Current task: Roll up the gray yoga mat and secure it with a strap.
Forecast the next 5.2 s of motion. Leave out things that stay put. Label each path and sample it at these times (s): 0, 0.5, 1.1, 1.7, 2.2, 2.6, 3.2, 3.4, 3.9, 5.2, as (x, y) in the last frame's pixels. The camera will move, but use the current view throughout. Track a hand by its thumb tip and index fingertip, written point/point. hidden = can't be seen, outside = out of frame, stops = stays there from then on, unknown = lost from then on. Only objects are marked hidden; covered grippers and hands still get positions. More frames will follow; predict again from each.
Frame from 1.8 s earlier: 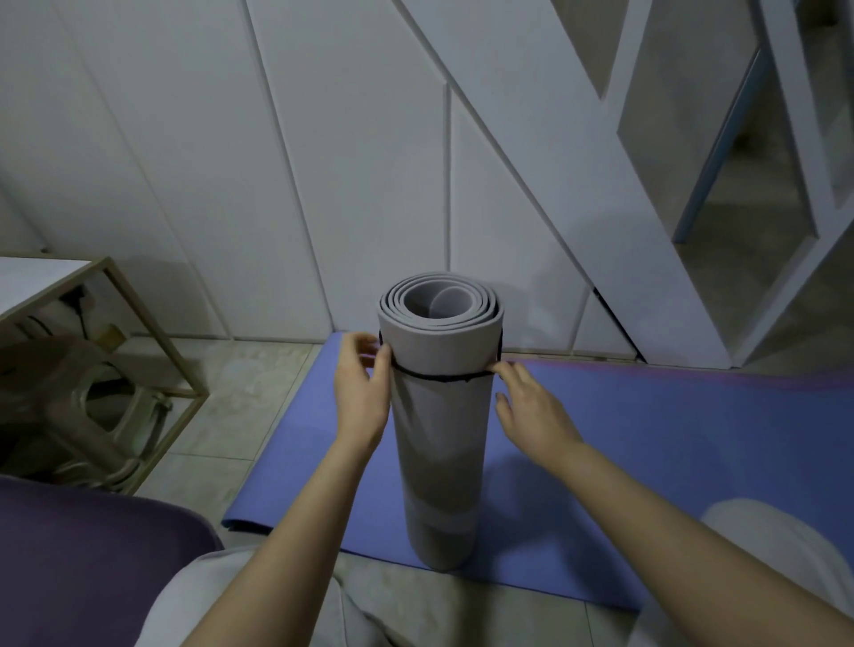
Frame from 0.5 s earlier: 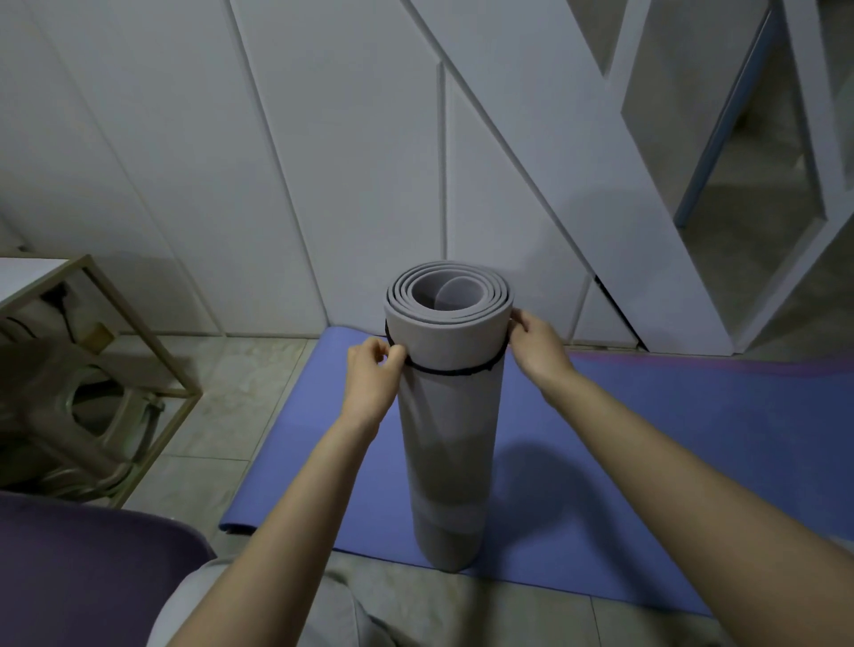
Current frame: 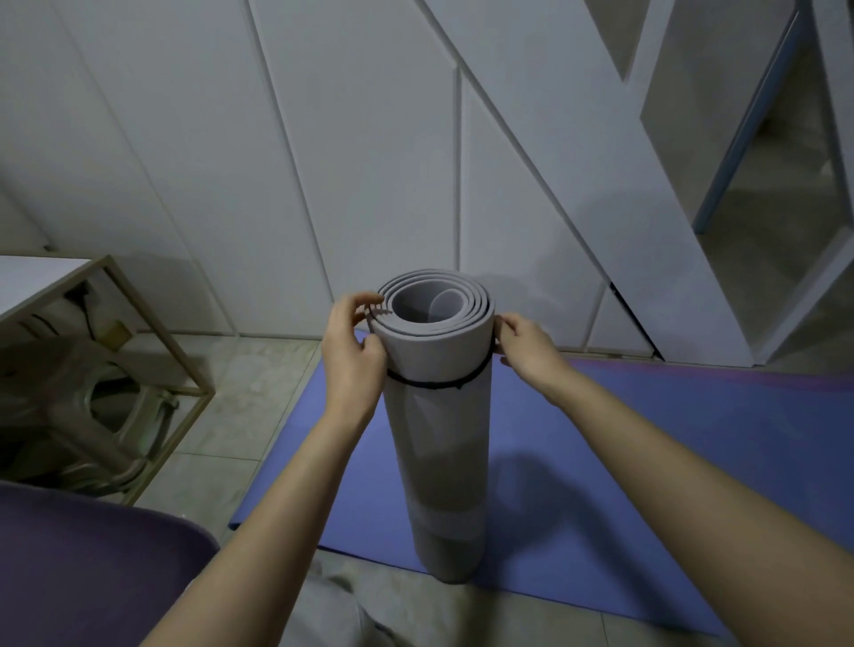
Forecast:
rolled gray yoga mat: (440, 424) (423, 436) (421, 438) (422, 444) (432, 443) (430, 442) (427, 430) (442, 426) (449, 418) (461, 407)
black elastic strap: (436, 384) (416, 405) (409, 404) (405, 411) (425, 406) (424, 403) (420, 394) (442, 394) (452, 402) (461, 401)
left hand: (372, 334)/(385, 300) (459, 348)/(462, 292) (445, 348)/(452, 311) (447, 349)/(449, 314) (467, 349)/(474, 312) (430, 291)/(438, 295) (352, 345)/(354, 367) (377, 353)/(382, 370) (386, 381)/(398, 390) (414, 389)/(416, 395)
right hand: (492, 316)/(479, 327) (471, 342)/(484, 365) (464, 352)/(469, 353) (453, 324)/(451, 343) (493, 321)/(494, 344) (487, 351)/(470, 338) (474, 351)/(471, 372) (495, 354)/(490, 370) (521, 373)/(521, 382) (504, 388)/(496, 394)

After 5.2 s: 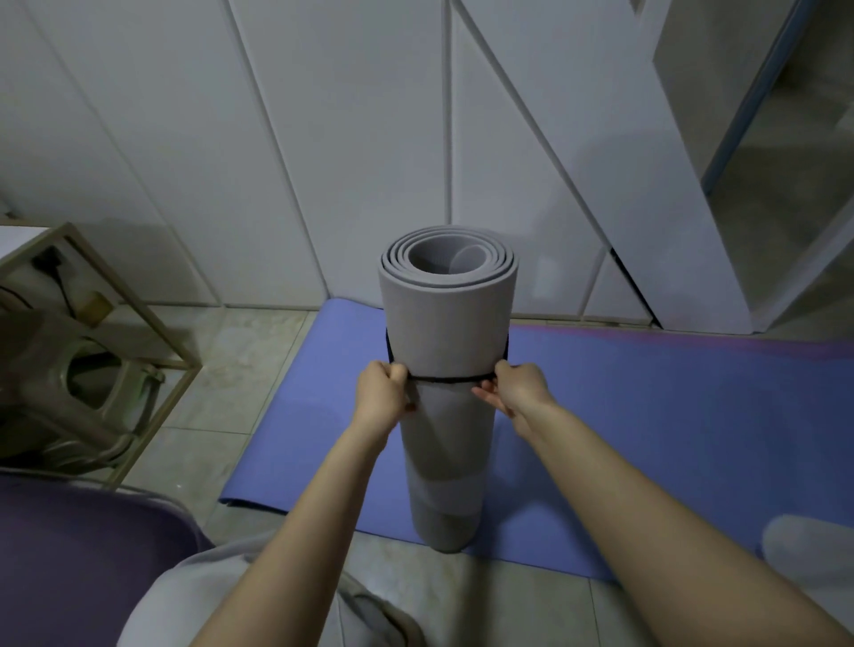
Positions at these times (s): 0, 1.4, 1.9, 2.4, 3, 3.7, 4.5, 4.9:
rolled gray yoga mat: (447, 387) (447, 394) (450, 393) (441, 381) (476, 379) (472, 388) (476, 382) (477, 399)
black elastic strap: (447, 380) (445, 430) (448, 450) (441, 426) (472, 440) (469, 464) (473, 459) (477, 470)
left hand: (396, 368)/(397, 375) (383, 354)/(389, 374) (391, 404)/(387, 418) (392, 394)/(405, 410) (424, 421)/(425, 424) (421, 394)/(428, 402) (426, 386)/(431, 401) (407, 321)/(437, 323)
right hand: (494, 366)/(485, 372) (503, 354)/(494, 365) (512, 391)/(513, 396) (488, 390)/(483, 408) (519, 419)/(510, 426) (524, 404)/(521, 415) (524, 409)/(532, 418) (540, 372)/(563, 307)

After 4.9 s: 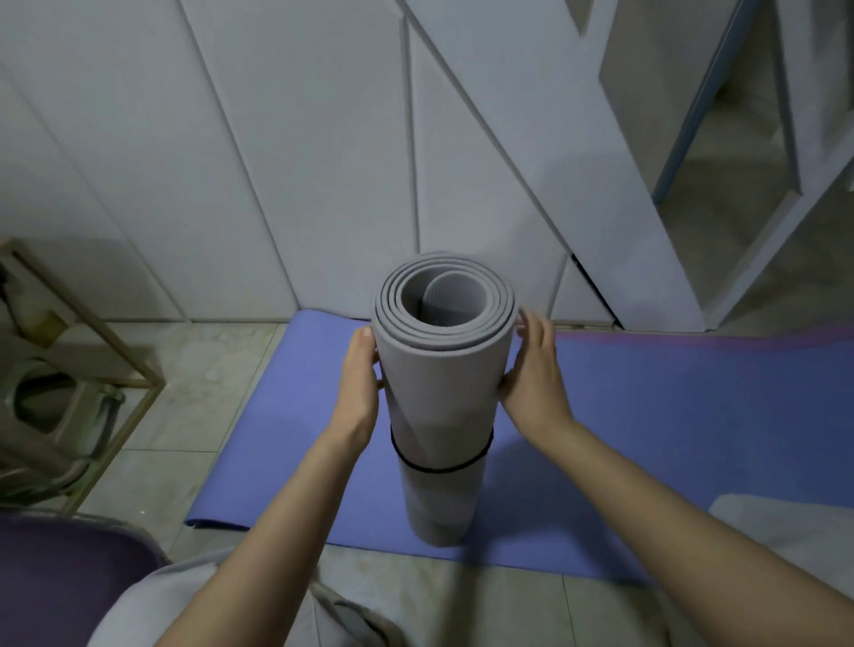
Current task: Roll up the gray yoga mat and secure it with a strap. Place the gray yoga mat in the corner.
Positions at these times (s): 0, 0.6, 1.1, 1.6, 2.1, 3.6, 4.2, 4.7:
rolled gray yoga mat: (442, 400) (425, 438) (236, 392) outside (27, 410) (26, 276) (49, 232) (63, 195)
black elastic strap: (442, 470) (423, 504) (232, 477) outside (46, 475) (53, 317) (57, 277) (63, 234)
left hand: (369, 327)/(400, 328) (372, 301)/(376, 295) (84, 312)/(115, 291) outside (7, 617)/outside outside outside outside
right hand: (501, 371)/(520, 309) (414, 395)/(430, 343) (257, 386)/(235, 342) (17, 413)/outside (48, 393)/(42, 367) (9, 272)/(17, 248) (64, 239)/(65, 209) (81, 199)/(75, 185)

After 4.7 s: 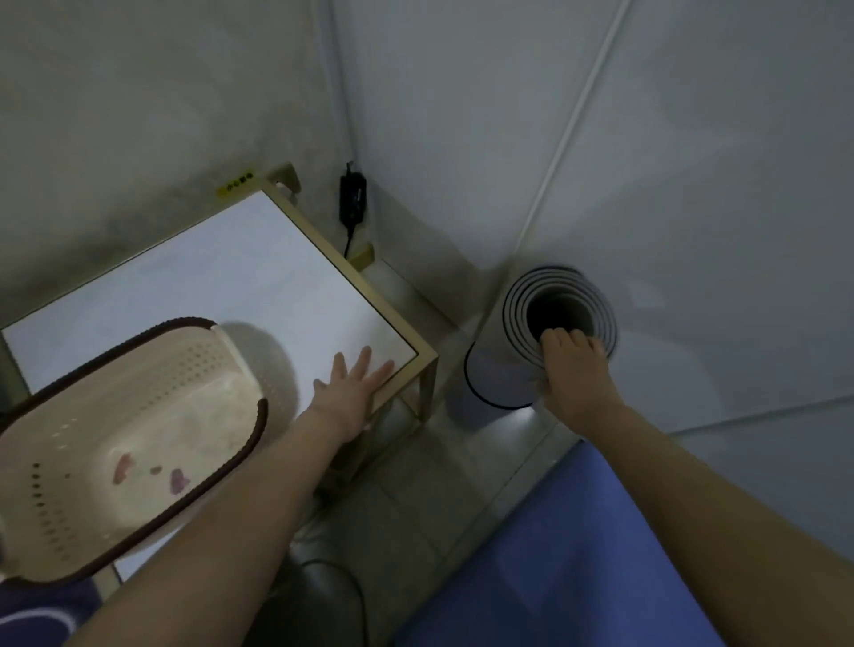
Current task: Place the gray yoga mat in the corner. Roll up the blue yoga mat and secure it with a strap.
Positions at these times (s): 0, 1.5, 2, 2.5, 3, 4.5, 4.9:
rolled gray yoga mat: (523, 350) (400, 228) (359, 235) (365, 225) (365, 222) (371, 279) (371, 279)
black elastic strap: (491, 403) (383, 239) (353, 238) (351, 226) (365, 229) stops
left hand: (362, 416)/(391, 355) (295, 297)/(287, 238) (295, 300)/(289, 234) (295, 299)/(289, 235) (292, 298)/(288, 238) (322, 517)/(330, 455) (365, 636)/(361, 597)
right hand: (543, 377)/(546, 342) (378, 144)/(380, 118) (357, 137)/(345, 121) (352, 118)/(341, 111) (365, 141)/(345, 97) (422, 406)/(413, 382) (524, 557)/(510, 520)

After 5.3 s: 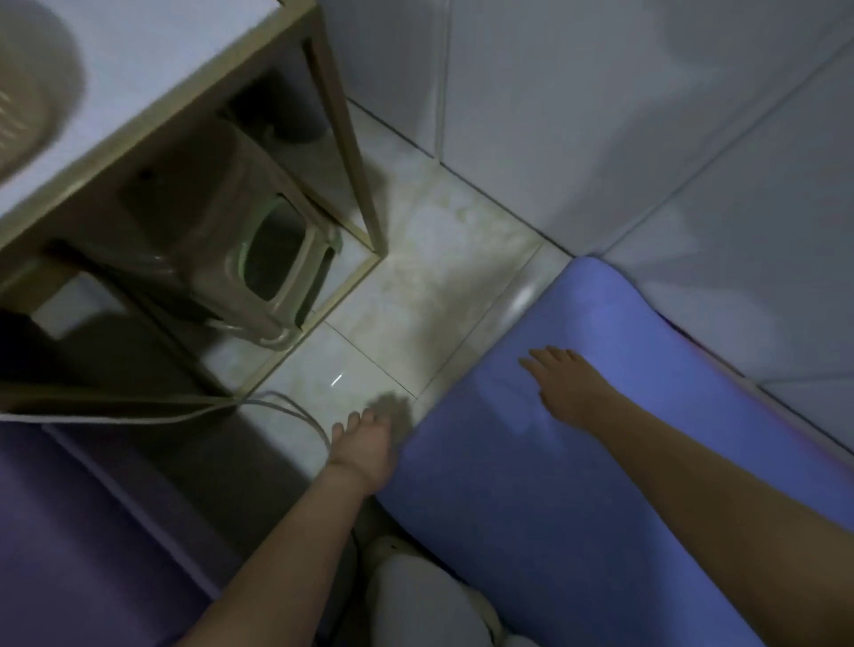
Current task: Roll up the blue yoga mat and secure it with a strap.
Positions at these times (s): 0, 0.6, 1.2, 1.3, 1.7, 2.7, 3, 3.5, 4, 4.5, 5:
blue yoga mat: (600, 494) (613, 473) (652, 481) (672, 483) (794, 546) hidden hidden hidden hidden hidden hidden
left hand: (391, 446)/(387, 414) (494, 402)/(463, 373) (556, 400)/(539, 370) (575, 407)/(568, 370) (645, 435)/(653, 420) unknown
right hand: (544, 382)/(519, 346) (565, 393)/(553, 366) (613, 379)/(609, 342) (644, 381)/(631, 335) (771, 436)/(756, 373) unknown

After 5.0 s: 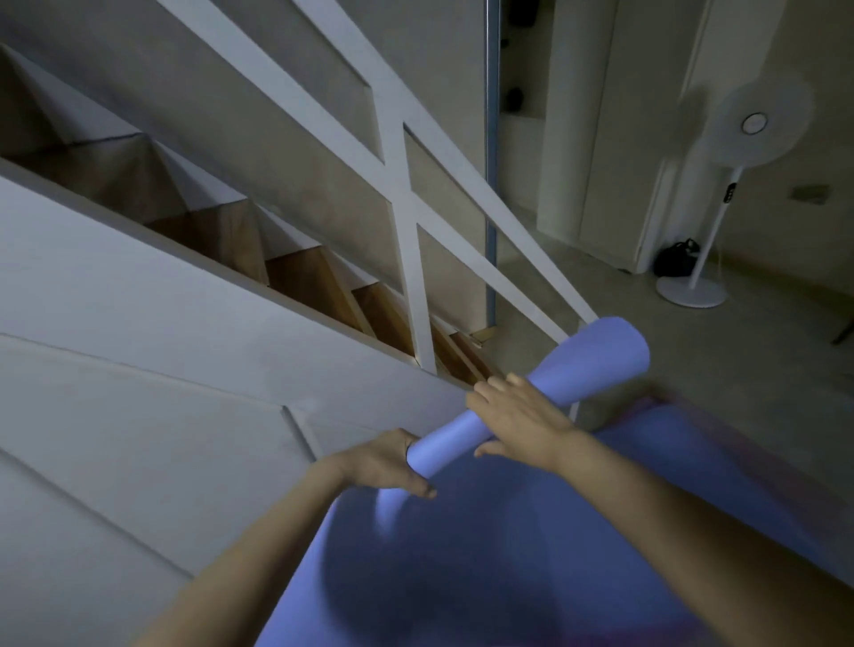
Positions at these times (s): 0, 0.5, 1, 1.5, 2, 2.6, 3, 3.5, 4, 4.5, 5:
blue yoga mat: (487, 507) (500, 511) (538, 532) (512, 569) (511, 624) outside outside outside outside (571, 618) (578, 615)
left hand: (435, 494)/(435, 473) (428, 484)/(434, 464) (494, 562)/(486, 542) (428, 580)/(440, 559) outside outside/(396, 633) outside outside outside outside/(502, 643) outside/(514, 622)
right hand: (492, 473)/(493, 428) (488, 457)/(499, 450) (578, 524)/(539, 498) (507, 580)/(511, 549) (533, 646)/(493, 603) (469, 623)/(453, 595) outside/(483, 639) outside outside (579, 632)/(548, 594) outside/(562, 606)

